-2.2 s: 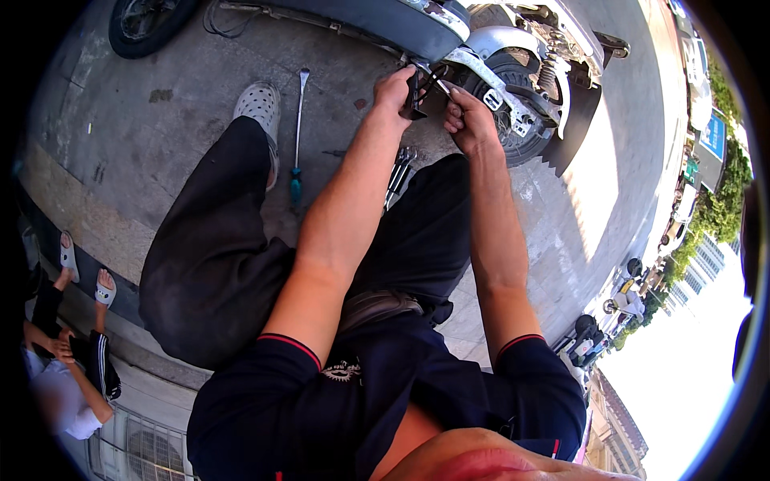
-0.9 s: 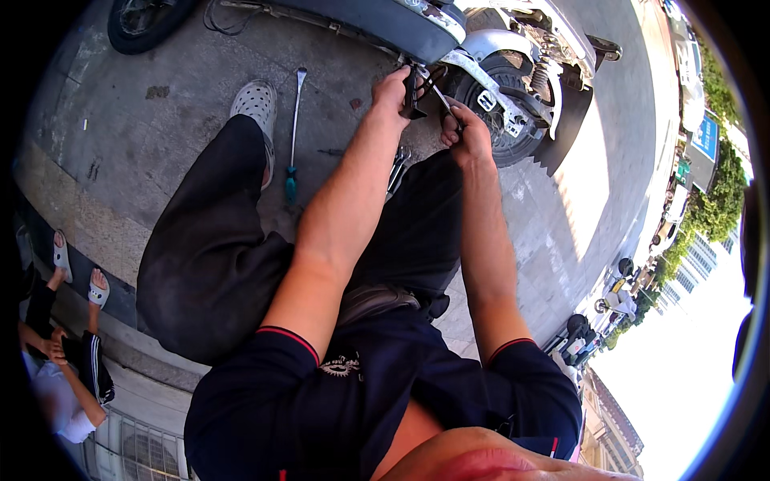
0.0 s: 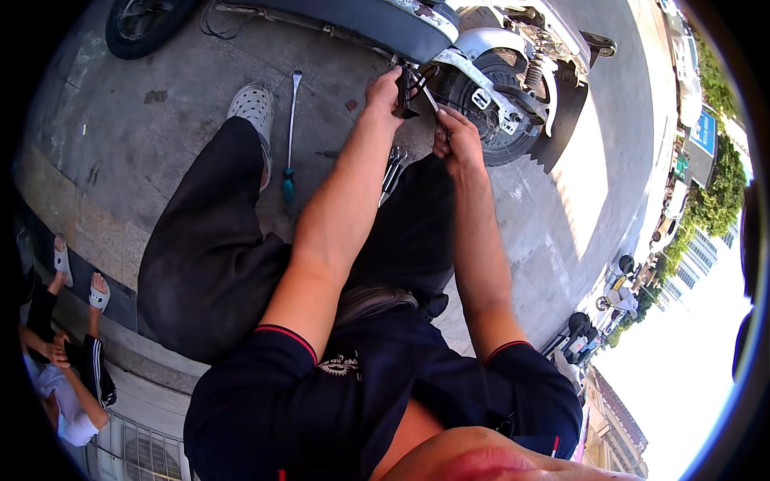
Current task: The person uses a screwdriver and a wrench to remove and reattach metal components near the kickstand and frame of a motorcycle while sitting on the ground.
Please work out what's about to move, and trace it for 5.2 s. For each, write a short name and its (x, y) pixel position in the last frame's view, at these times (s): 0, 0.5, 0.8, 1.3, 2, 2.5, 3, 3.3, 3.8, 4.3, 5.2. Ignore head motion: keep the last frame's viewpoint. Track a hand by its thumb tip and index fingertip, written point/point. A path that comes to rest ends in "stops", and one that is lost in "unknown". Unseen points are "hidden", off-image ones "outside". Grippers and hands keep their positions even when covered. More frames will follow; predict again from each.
silver open-end wrench: (431, 101) (441, 86) (413, 102) (437, 89) (431, 83) (446, 113) (460, 77) (436, 90) (423, 86) (432, 96) (417, 90)
black metal kickstand: (404, 91) (394, 88) (402, 91) (401, 87) (399, 92) (395, 102) (423, 92) (419, 85) (430, 87) (443, 89) (443, 89)
left hand: (398, 67)/(408, 72) (397, 67)/(406, 73) (398, 71)/(409, 80) (398, 68)/(409, 75) (401, 68)/(413, 76) (408, 76)/(415, 74) (438, 97)/(431, 86) (424, 84)/(424, 79) (395, 69)/(410, 67) stops
right hand: (441, 113)/(432, 108) (452, 87)/(444, 88) (412, 89)/(404, 90) (448, 103)/(448, 92) (426, 87)/(416, 89) (446, 123)/(444, 102) (472, 93)/(466, 76) (440, 100)/(439, 85) (425, 96)/(426, 80) (440, 107)/(432, 96) (417, 90)/(412, 95)

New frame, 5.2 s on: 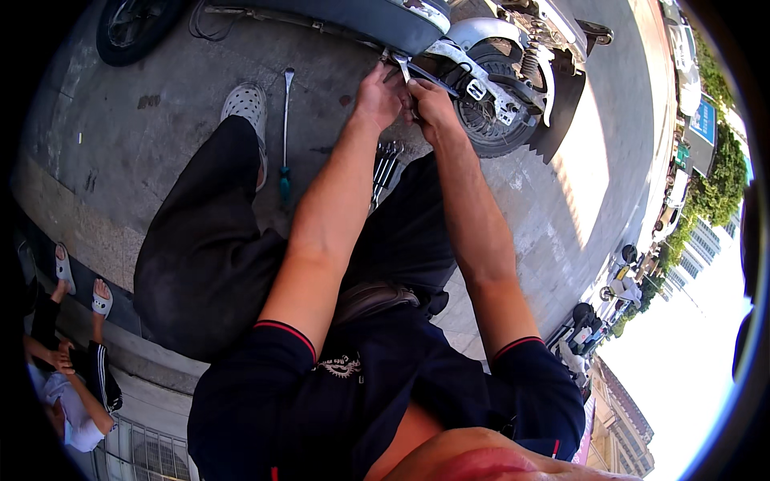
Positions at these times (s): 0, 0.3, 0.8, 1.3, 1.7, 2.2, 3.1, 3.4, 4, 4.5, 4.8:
silver open-end wrench: (408, 82) (395, 93) (425, 82) (412, 91) (429, 85) (401, 88) (414, 85) (369, 75) (428, 82) (416, 85) (403, 85)
black metal kickstand: (431, 78) (431, 78) (431, 78) (431, 78) (431, 78) (431, 78) (431, 78) (431, 78) (431, 78) (431, 78) (445, 94)
left hand: (381, 63)/(400, 64) (381, 62)/(396, 64) (386, 62)/(404, 61) (384, 57)/(402, 61) (382, 58)/(398, 58) (383, 60)/(403, 65) (381, 58)/(399, 60) (386, 63)/(396, 57) (403, 70)/(410, 61) (415, 75)/(421, 88) (411, 77)/(412, 82)
right hand: (408, 82)/(403, 88) (399, 96)/(388, 101) (427, 76)/(421, 86) (419, 95)/(408, 102) (438, 87)/(428, 96) (405, 79)/(394, 85) (414, 80)/(403, 86) (384, 72)/(370, 74) (435, 80)/(433, 91) (418, 80)/(414, 82) (438, 96)/(448, 85)

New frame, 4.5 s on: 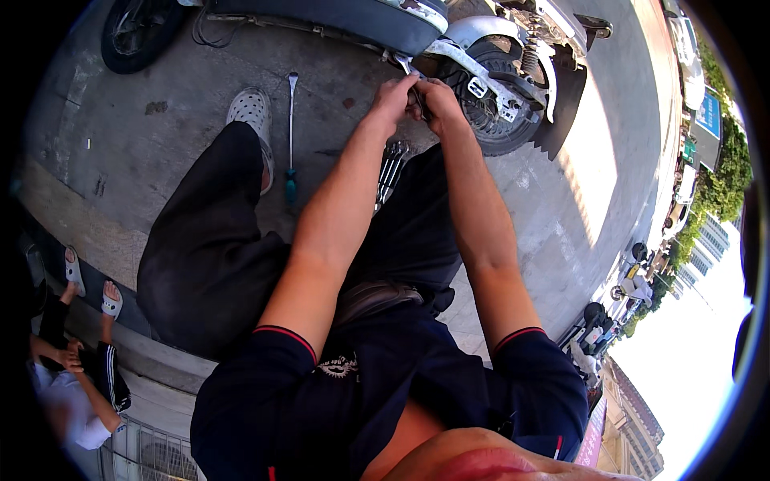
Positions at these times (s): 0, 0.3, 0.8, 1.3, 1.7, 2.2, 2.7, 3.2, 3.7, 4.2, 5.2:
silver open-end wrench: (413, 84) (400, 84) (336, 45) (392, 85) (405, 88) (413, 83) (359, 60) (389, 85) (396, 79) (362, 73) (400, 79)
left hand: (411, 74)/(418, 86) (407, 76)/(409, 81) (337, 51)/(324, 44) (396, 90)/(393, 93) (413, 91)/(416, 101) (418, 83)/(428, 90) (352, 55)/(352, 69) (393, 79)/(398, 88) (397, 73)/(405, 79) (370, 69)/(376, 80) (402, 71)/(406, 70)
right hand: (414, 79)/(410, 81) (435, 93)/(445, 82) (427, 86)/(423, 87) (427, 91)/(434, 87) (423, 93)/(432, 90) (424, 90)/(426, 84) (421, 91)/(431, 85) (418, 89)/(431, 85) (421, 85)/(433, 81) (425, 83)/(438, 74) (429, 94)/(431, 90)

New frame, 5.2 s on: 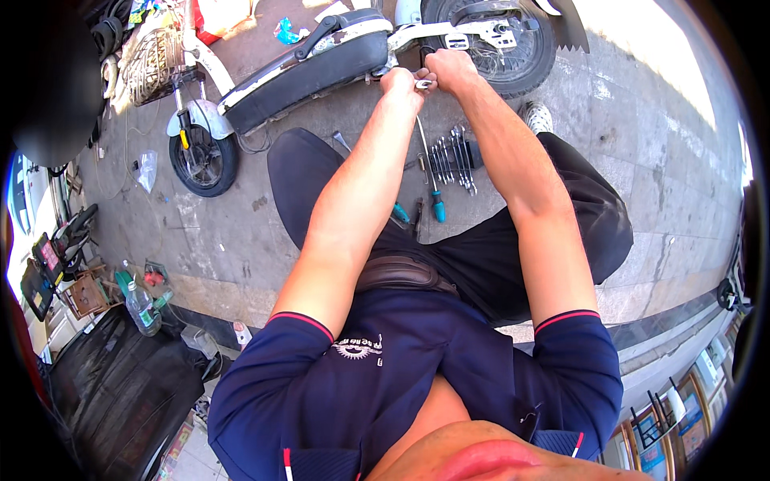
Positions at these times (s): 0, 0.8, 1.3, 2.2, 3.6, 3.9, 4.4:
silver open-end wrench: (407, 79) (394, 93) (400, 82) (398, 85) (375, 101) (395, 90) (397, 85)
left hand: (400, 73)/(407, 69) (394, 88)/(404, 91) (398, 76)/(408, 77) (398, 78)/(410, 79) (377, 98)/(385, 103) (396, 86)/(406, 89) (395, 78)/(406, 78)

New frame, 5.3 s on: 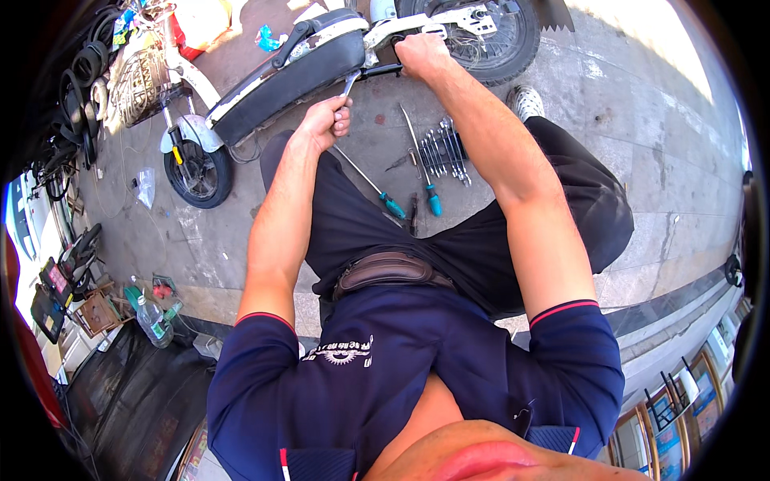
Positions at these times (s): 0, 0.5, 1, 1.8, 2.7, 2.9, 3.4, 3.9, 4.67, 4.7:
silver open-end wrench: (343, 97) (375, 90) (373, 92) (351, 106) (370, 94) (370, 97) (351, 100) (375, 109) (381, 85) (379, 85)
black metal kickstand: (381, 70) (390, 78) (385, 78) (391, 75) (387, 82) (388, 80) (390, 77) (386, 89) (399, 82) (399, 82)
left hand: (345, 98)/(351, 104) (375, 86)/(385, 88) (372, 83)/(383, 85) (350, 104)/(349, 121) (371, 85)/(383, 92) (371, 88)/(378, 98) (357, 93)/(355, 105) (377, 101)/(387, 111) (379, 75)/(392, 78) (377, 73)/(390, 76)
right hand: (408, 70)/(412, 58) (407, 90)/(414, 81) (409, 80)/(412, 79) (417, 79)/(420, 72) (409, 83)/(412, 83) (412, 86)/(415, 85) (413, 86)/(419, 78) (401, 103)/(409, 99) stops

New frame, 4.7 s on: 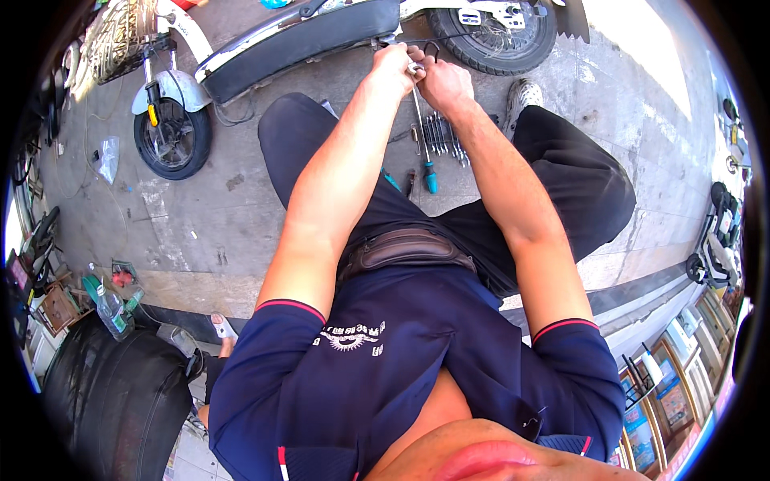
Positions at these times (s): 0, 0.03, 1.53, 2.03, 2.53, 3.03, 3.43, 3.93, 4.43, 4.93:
silver open-end wrench: (401, 57) (398, 56) (382, 67) (343, 100) (308, 102) (324, 92) (329, 75) (348, 64) (393, 152) hidden
black metal kickstand: (420, 57) (420, 56) (402, 61) (381, 60) (383, 66) (383, 67) (375, 61) (356, 69) (340, 79) (340, 79)
left hand: (400, 46)/(414, 51) (398, 44)/(412, 49) (383, 51)/(393, 64) (343, 88)/(352, 102) (308, 90)/(318, 101) (328, 81)/(338, 93) (353, 71)/(351, 73) (366, 76)/(354, 70) (395, 156)/(397, 167) (386, 160)/(384, 163)
right hand: (423, 75)/(428, 72) (423, 76)/(428, 73) (426, 82)/(426, 74) (385, 92)/(383, 82) (368, 105)/(386, 90) (365, 112)/(382, 90) (364, 95)/(377, 76) (363, 102)/(363, 100) (393, 98)/(386, 89) (381, 108)/(376, 104)

